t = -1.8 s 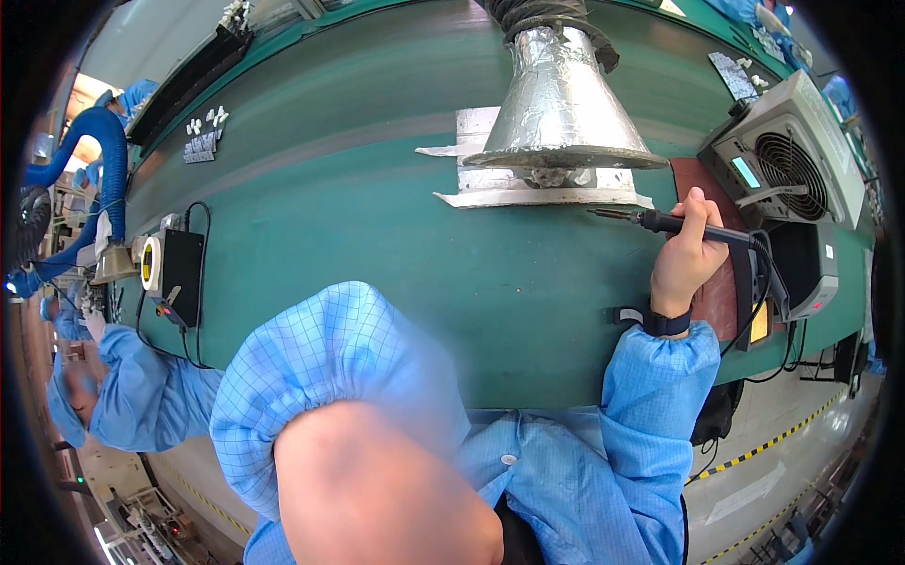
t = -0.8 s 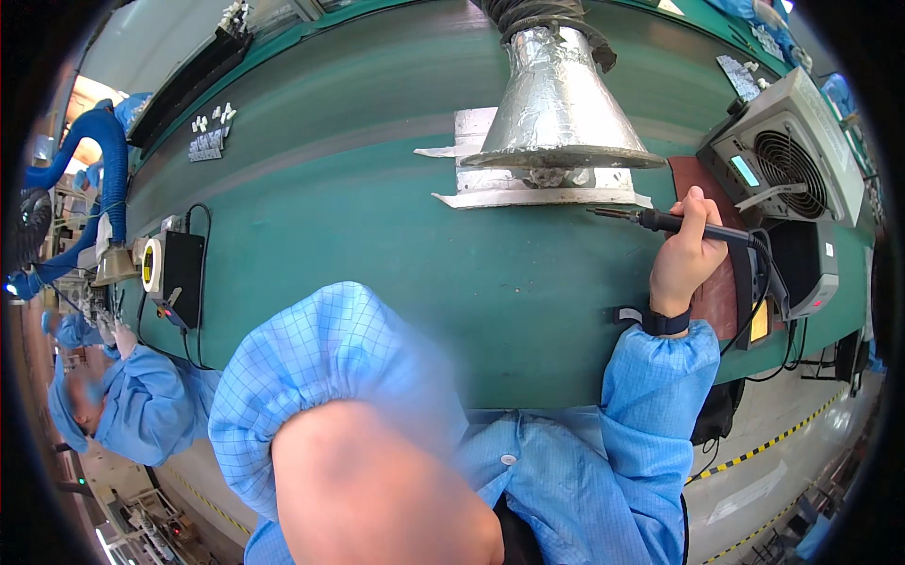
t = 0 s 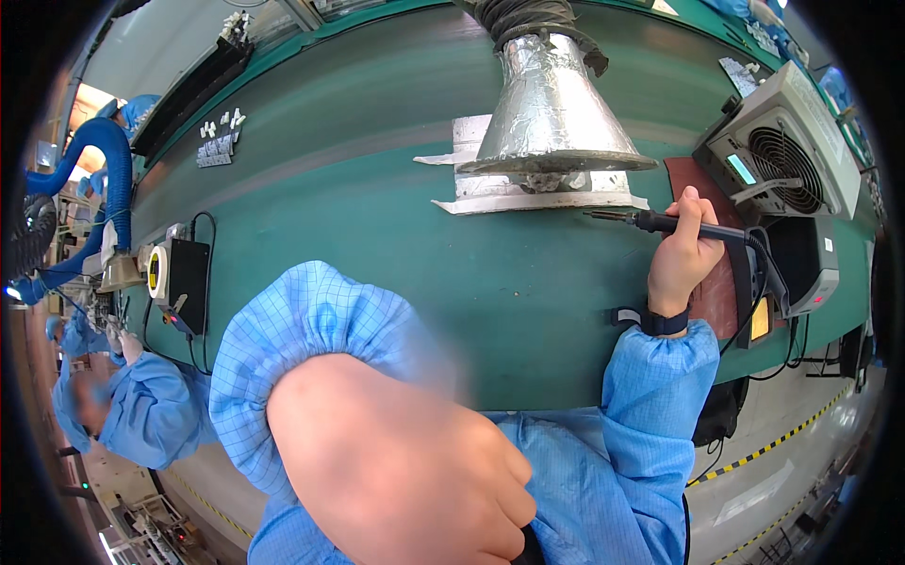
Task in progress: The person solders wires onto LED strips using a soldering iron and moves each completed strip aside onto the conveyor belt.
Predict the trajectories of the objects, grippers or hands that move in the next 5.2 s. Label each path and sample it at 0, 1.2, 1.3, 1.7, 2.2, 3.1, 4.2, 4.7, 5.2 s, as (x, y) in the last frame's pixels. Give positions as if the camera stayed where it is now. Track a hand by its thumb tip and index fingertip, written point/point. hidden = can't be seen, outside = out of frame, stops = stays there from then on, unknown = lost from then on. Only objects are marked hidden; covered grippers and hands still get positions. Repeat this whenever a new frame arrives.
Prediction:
left hand: outside/(476, 563) outside outside/(470, 559) outside/(467, 556) outside/(466, 560) outside/(414, 559) outside/(413, 554) outside/(412, 558) outside/(404, 564)

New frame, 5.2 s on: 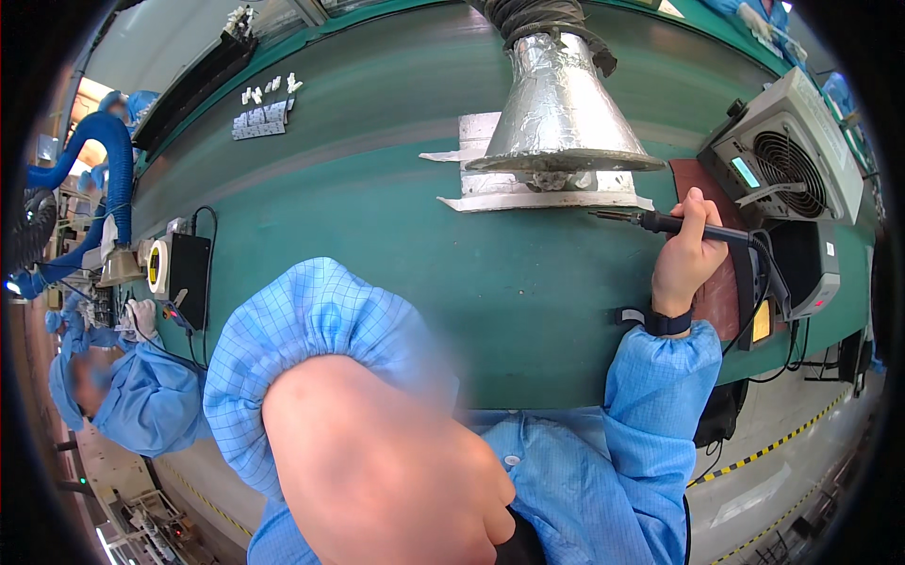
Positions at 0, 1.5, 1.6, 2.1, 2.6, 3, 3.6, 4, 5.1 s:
left hand: outside/(408, 563) outside/(415, 559) outside/(418, 560) outside/(438, 549) outside/(432, 562) outside/(429, 564) outside/(408, 561) (419, 420)/(438, 407) (315, 96)/(307, 93)

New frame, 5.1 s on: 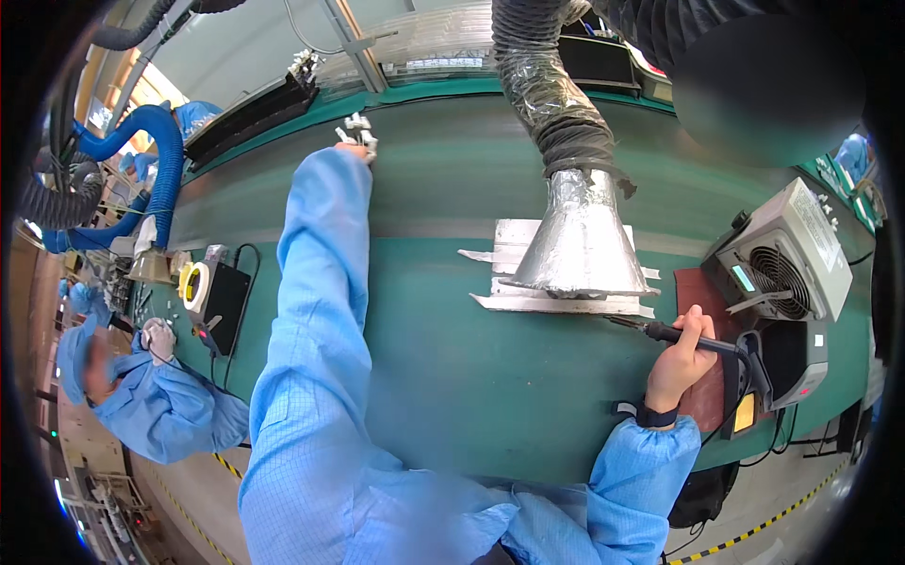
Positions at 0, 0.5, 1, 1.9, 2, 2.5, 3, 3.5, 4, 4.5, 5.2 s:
black soldering iron: (670, 335) (678, 333) (682, 330) (646, 386) (608, 402) (588, 394) (586, 392) (607, 390) (638, 372) stops
white LED strip with wires: hidden hidden (556, 364) (549, 344) stops
white LED strip with wires: hidden (431, 331) (543, 414) stops
left hand: (371, 162)/(365, 157) (385, 386)/(406, 328) (491, 394)/(517, 365) (512, 367)/(517, 339) (511, 368)/(518, 341) stops
right hand: (696, 309)/(680, 332) (706, 308)/(688, 329) (710, 307)/(693, 322) (681, 376)/(665, 392) (640, 391)/(628, 400) (609, 386)/(606, 395) (608, 382)/(603, 392) (637, 377)/(627, 389) (667, 349)/(650, 366) (662, 344)/(648, 366) (661, 344)/(646, 357)

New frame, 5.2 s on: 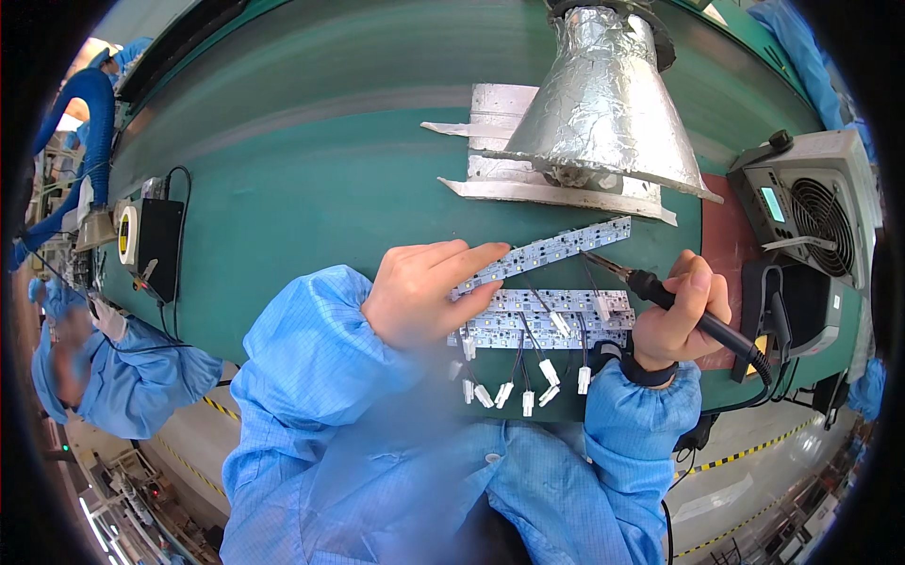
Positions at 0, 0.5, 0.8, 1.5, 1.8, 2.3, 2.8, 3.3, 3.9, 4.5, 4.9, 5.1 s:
black soldering iron: (660, 295) (697, 275) (696, 274) (695, 273) (729, 276) (723, 271) (727, 274) (732, 278) (596, 333) (587, 328) stops
white LED strip with wires: (542, 253) (540, 252) (539, 252) (540, 252) (538, 250) (397, 226) (349, 185) stops
white LED strip with wires: (542, 301) (542, 301) (542, 301) (542, 301) (542, 301) (542, 301) (542, 296) (544, 234) (542, 244) stops
left hand: (489, 284)/(502, 247) (483, 283)/(496, 247) (483, 283)/(496, 247) (484, 284)/(497, 248) (481, 282)/(493, 245) (339, 271)/(349, 249) (486, 311)/(488, 268) (500, 268)/(507, 250) (497, 273)/(515, 241) stops
right hand: (702, 270)/(676, 280) (733, 251)/(709, 272) (730, 248)/(707, 270) (730, 248)/(707, 271) (765, 261)/(739, 277) (759, 256)/(733, 267) unknown

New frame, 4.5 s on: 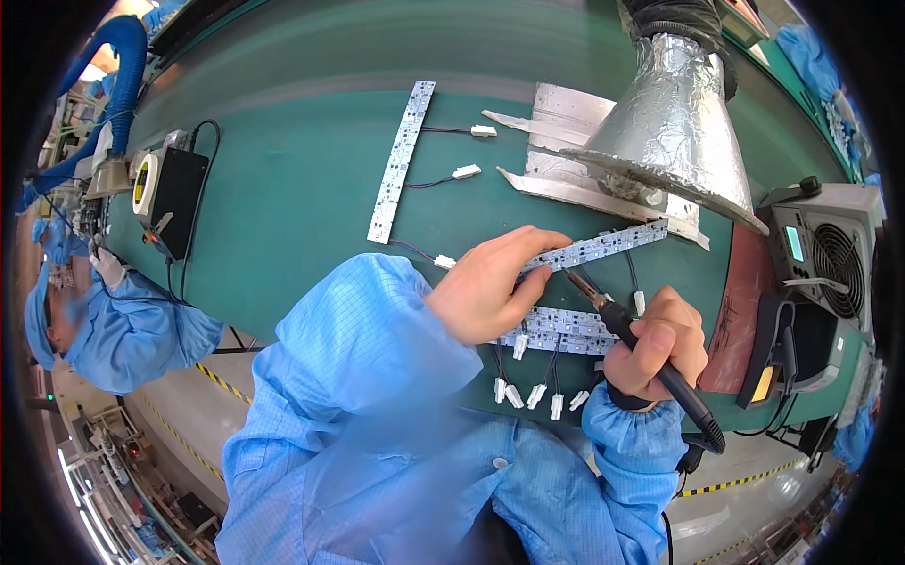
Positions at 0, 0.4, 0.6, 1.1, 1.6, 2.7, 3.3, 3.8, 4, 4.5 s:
black soldering iron: (632, 333) (631, 331) (632, 331) (634, 331) (693, 326) (686, 305) (724, 302) (716, 295) stops

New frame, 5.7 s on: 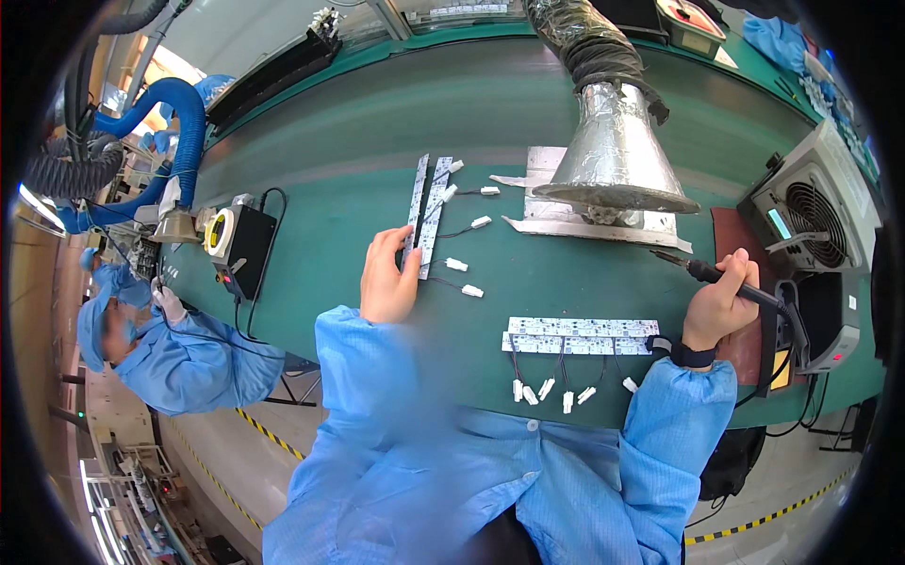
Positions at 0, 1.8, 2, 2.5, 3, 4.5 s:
black soldering iron: (714, 277) (626, 326) (620, 321) (614, 318) (615, 318) (667, 296)
white LED strip with wires: (583, 328) (587, 272) (587, 271) (587, 272) hidden (584, 272)
left hand: (414, 250)/(407, 227) (550, 294)/(565, 269) stops
right hand: (742, 252)/(722, 270) (647, 309)/(646, 324) (637, 303)/(640, 321) (630, 300)/(633, 314) (633, 299)/(633, 312) (696, 268)/(679, 287)

